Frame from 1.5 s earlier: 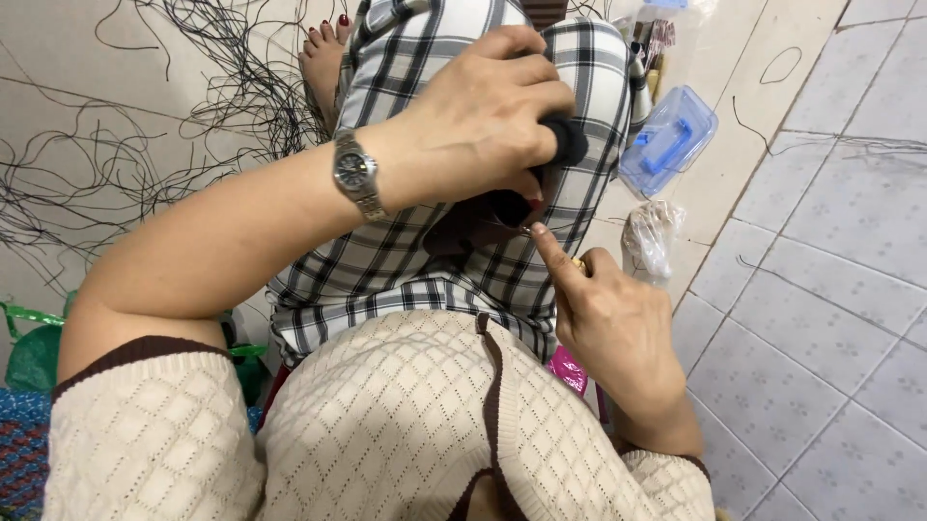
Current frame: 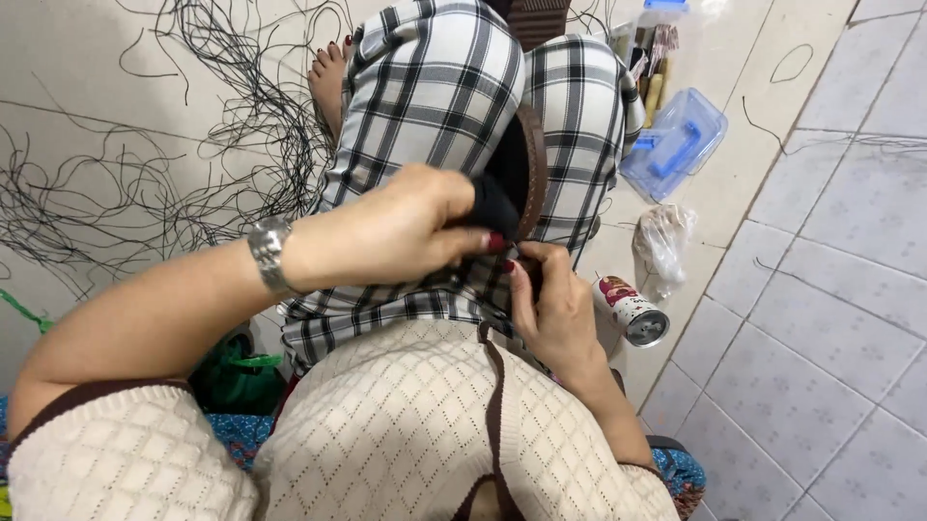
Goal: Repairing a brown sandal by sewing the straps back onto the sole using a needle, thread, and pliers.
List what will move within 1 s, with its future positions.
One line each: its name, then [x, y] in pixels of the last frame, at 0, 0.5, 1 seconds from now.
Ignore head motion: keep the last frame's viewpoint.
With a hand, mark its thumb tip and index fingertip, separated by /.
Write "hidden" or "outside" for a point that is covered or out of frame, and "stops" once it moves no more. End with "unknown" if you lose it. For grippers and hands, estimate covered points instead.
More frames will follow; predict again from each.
sewing awl needle: [519, 256] [537, 255] [552, 286]
left hand: [483, 242]/[479, 242] [489, 230]/[469, 227] [472, 235]/[460, 238]
right hand: [519, 266]/[529, 247] [549, 294]/[542, 251] [515, 286]/[517, 278]

